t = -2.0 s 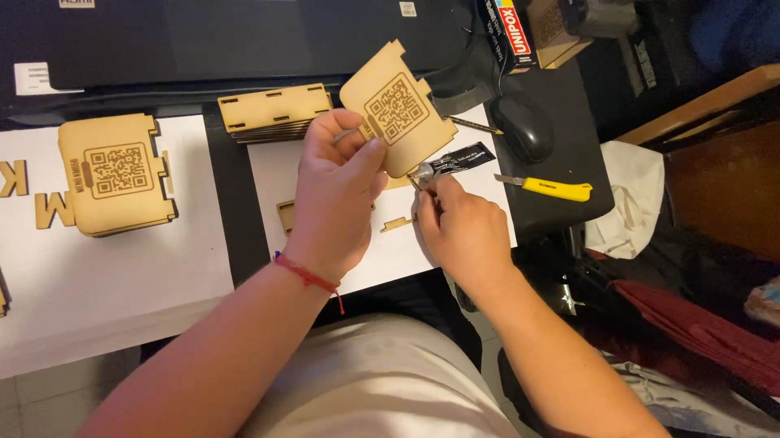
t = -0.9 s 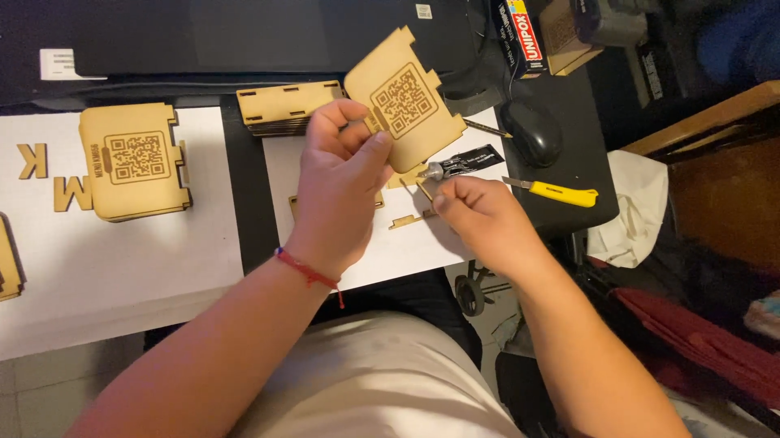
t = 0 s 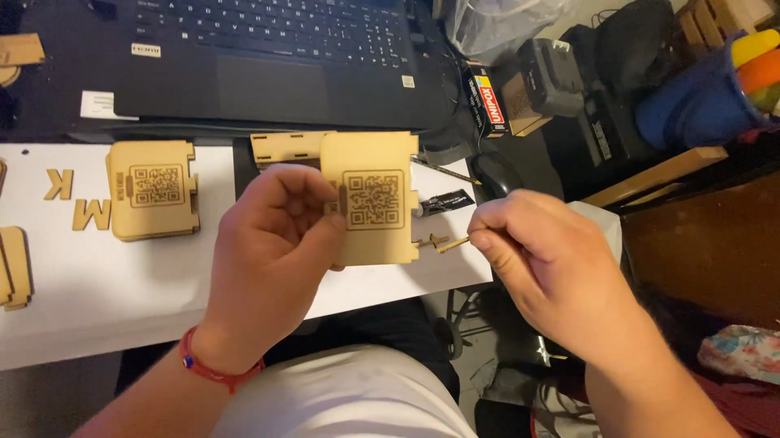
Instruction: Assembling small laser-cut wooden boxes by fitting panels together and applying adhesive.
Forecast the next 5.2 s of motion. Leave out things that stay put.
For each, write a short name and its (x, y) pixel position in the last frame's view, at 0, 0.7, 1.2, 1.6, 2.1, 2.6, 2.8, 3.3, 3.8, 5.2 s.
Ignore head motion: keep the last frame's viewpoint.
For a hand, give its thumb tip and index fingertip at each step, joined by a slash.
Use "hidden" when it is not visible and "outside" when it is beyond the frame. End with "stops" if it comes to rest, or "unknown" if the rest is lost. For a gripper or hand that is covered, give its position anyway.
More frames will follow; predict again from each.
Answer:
wooden QR code panel with tabs: (369, 198) (386, 206) (388, 206) (389, 209) (390, 214) (388, 214) (382, 210) (386, 208) (391, 218) (400, 228)
thin wooden applicator stick: (455, 245) (447, 259) (447, 260) (451, 258) (465, 267) (440, 294) (456, 280) (442, 270) (467, 227) (457, 235)
left hand: (334, 223)/(333, 201) (346, 225)/(350, 211) (349, 227)/(351, 210) (350, 228)/(353, 212) (357, 231)/(353, 213) (355, 232)/(348, 211) (345, 234)/(341, 216) (346, 233)/(345, 218) (349, 244)/(350, 228) (354, 255)/(357, 236)
right hand: (477, 235)/(480, 240) (472, 258)/(478, 260) (473, 261)/(477, 262) (477, 259)/(482, 260) (482, 267)/(477, 272) (454, 290)/(444, 293) (472, 282)/(467, 285) (467, 272)/(468, 272) (490, 234)/(494, 234) (481, 241)/(477, 236)

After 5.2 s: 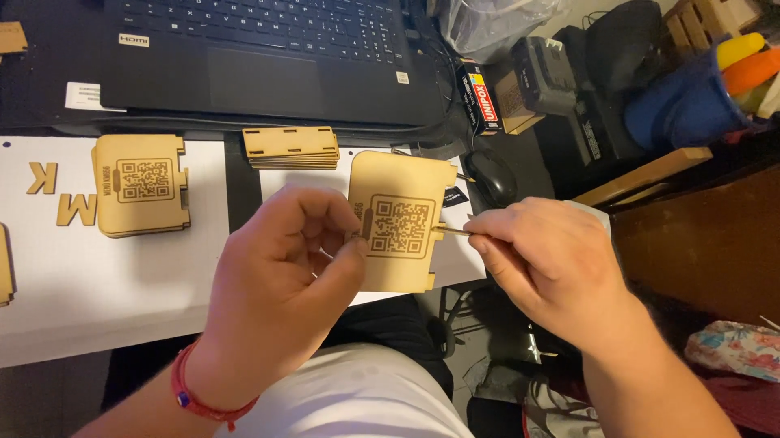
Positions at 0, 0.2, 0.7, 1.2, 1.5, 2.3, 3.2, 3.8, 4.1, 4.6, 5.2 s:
wooden QR code panel with tabs: (396, 223) (399, 224) (400, 224) (406, 228) (408, 230) (408, 237) (412, 243) (413, 243) (407, 241) (406, 240) (394, 229)
thin wooden applicator stick: (453, 230) (452, 229) (467, 235) (465, 236) (464, 250) (471, 245) (460, 249) (472, 253) (463, 245) (529, 237) (493, 199)
left hand: (349, 250)/(353, 231) (355, 249)/(354, 229) (354, 251)/(354, 229) (363, 252)/(360, 234) (361, 252)/(360, 236) (365, 256)/(362, 239) (375, 255)/(364, 237) (373, 255)/(362, 235) (371, 254)/(356, 235) (371, 252)/(357, 231) (346, 253)/(345, 236)
right hand: (477, 236)/(473, 231) (474, 233)/(474, 227) (493, 243)/(491, 234) (490, 241)/(487, 234) (493, 256)/(485, 246) (505, 250)/(493, 248) (487, 249)/(475, 244) (492, 255)/(489, 245) (484, 245)/(483, 242) (540, 248)/(532, 237) (510, 211)/(509, 210)

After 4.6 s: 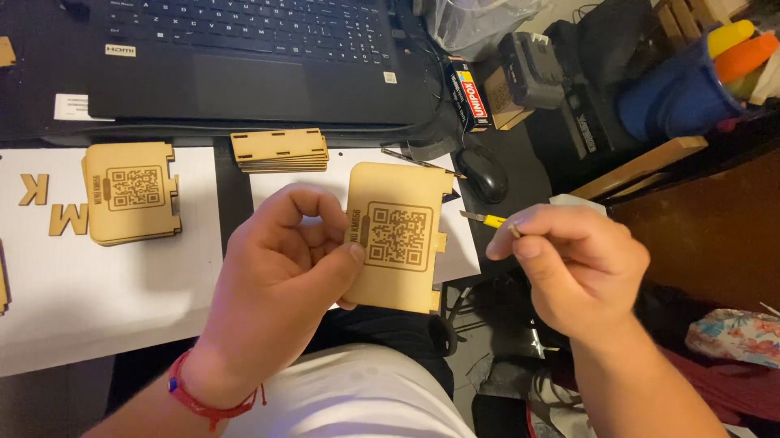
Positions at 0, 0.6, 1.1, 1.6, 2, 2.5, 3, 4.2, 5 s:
wooden QR code panel with tabs: (394, 237) (382, 226) (365, 160) (382, 158) stops
thin wooden applicator stick: (514, 230) (479, 194) (410, 232) (397, 216) (393, 216) (391, 216) (387, 216) (413, 207) (410, 216)
left hand: (359, 250)/(345, 230) (335, 252)/(333, 235) (341, 186)/(327, 170) (362, 180)/(353, 163) stops
right hand: (525, 240)/(517, 230) (497, 204)/(496, 204) (423, 248)/(420, 242) (405, 229)/(407, 222) (399, 231)/(409, 233) (401, 232)/(412, 240) (391, 228)/(411, 240) (424, 214)/(419, 218) (422, 222)/(420, 227)

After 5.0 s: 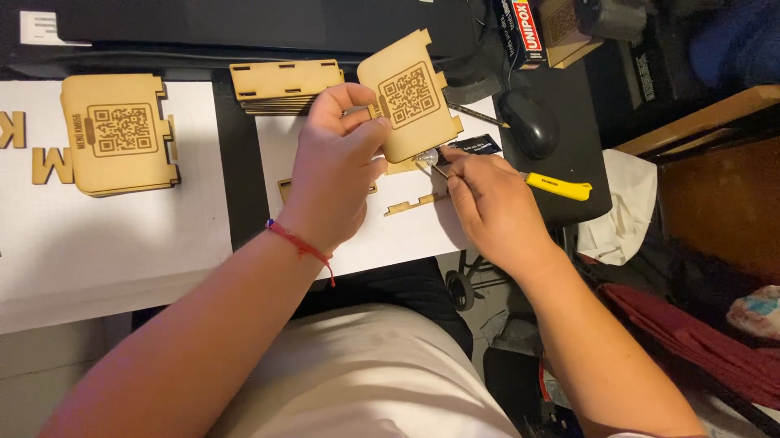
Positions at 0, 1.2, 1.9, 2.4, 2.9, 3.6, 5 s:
wooden QR code panel with tabs: (408, 96) (405, 92) (399, 90) (373, 123) (421, 202) (422, 210) (425, 223)
thin wooden applicator stick: (440, 172) (424, 167) (436, 156) (514, 131) (523, 159) (528, 165) (534, 194)
left hand: (381, 129)/(374, 102) (380, 122)/(374, 100) (372, 122)/(366, 98) (342, 153)/(339, 138) (360, 226)/(375, 225) (361, 233)/(376, 232) (364, 241)/(378, 239)
right hand: (454, 179)/(451, 184) (438, 180)/(432, 192) (448, 171)/(446, 169) (526, 146)/(524, 155) (554, 160)/(562, 169) (555, 168)/(564, 170) (561, 199)/(572, 199)

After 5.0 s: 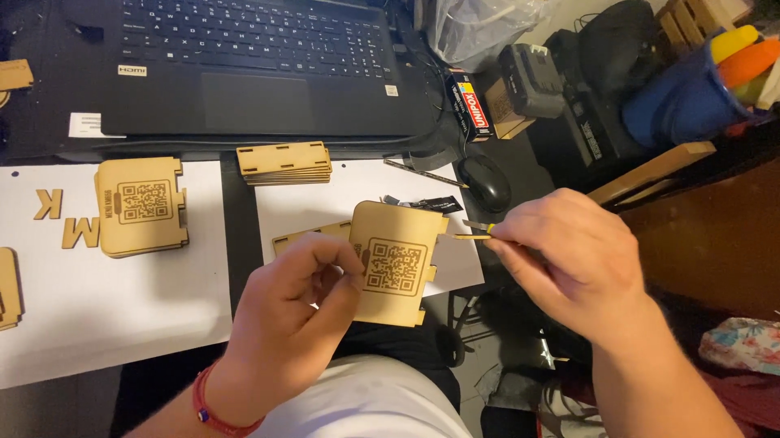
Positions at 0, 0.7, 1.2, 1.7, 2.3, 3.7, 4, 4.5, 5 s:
wooden QR code panel with tabs: (394, 264) (388, 251) (389, 244) (386, 247) (397, 214) (401, 247) (402, 247) (395, 229) (336, 197)
thin wooden applicator stick: (472, 236) (506, 187) (456, 249) (516, 265) (518, 269) (473, 251) (470, 256) (524, 228) hidden
left hand: (345, 281)/(356, 279) (346, 269)/(354, 262) (345, 264)/(358, 268) (341, 248)/(357, 231) (359, 198)/(352, 234) (370, 229)/(386, 240) (369, 229)/(383, 233) (364, 211)/(381, 216) (315, 185)/(321, 181)
right hand: (491, 239)/(499, 238) (513, 202)/(517, 207) (472, 258)/(471, 261) (520, 279)/(518, 273) (525, 281)/(536, 279) (497, 256)/(502, 259) (494, 260)/(498, 259) (545, 229)/(553, 240) (645, 188)/(634, 199)

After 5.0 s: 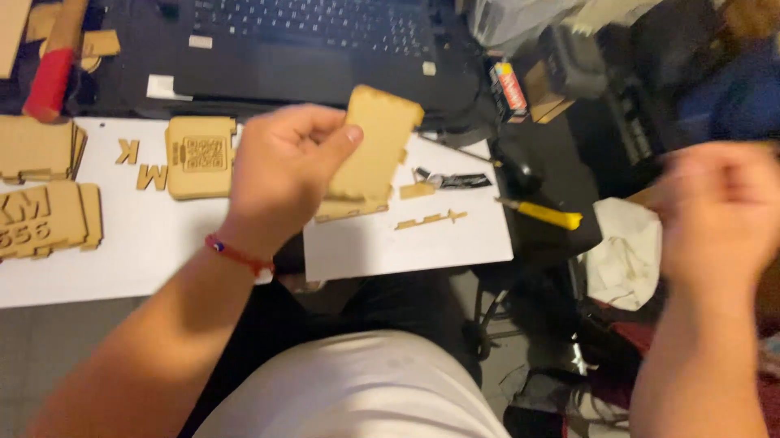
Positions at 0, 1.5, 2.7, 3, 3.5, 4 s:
wooden QR code panel with tabs: (373, 146) (365, 169) (355, 179) stops
left hand: (355, 131)/(360, 131) (342, 167)/(338, 158) (324, 182)/(329, 173) stops
right hand: (690, 158)/(677, 171) (398, 165)/(392, 156) (387, 172)/(382, 164) (385, 171)/(380, 165) stops

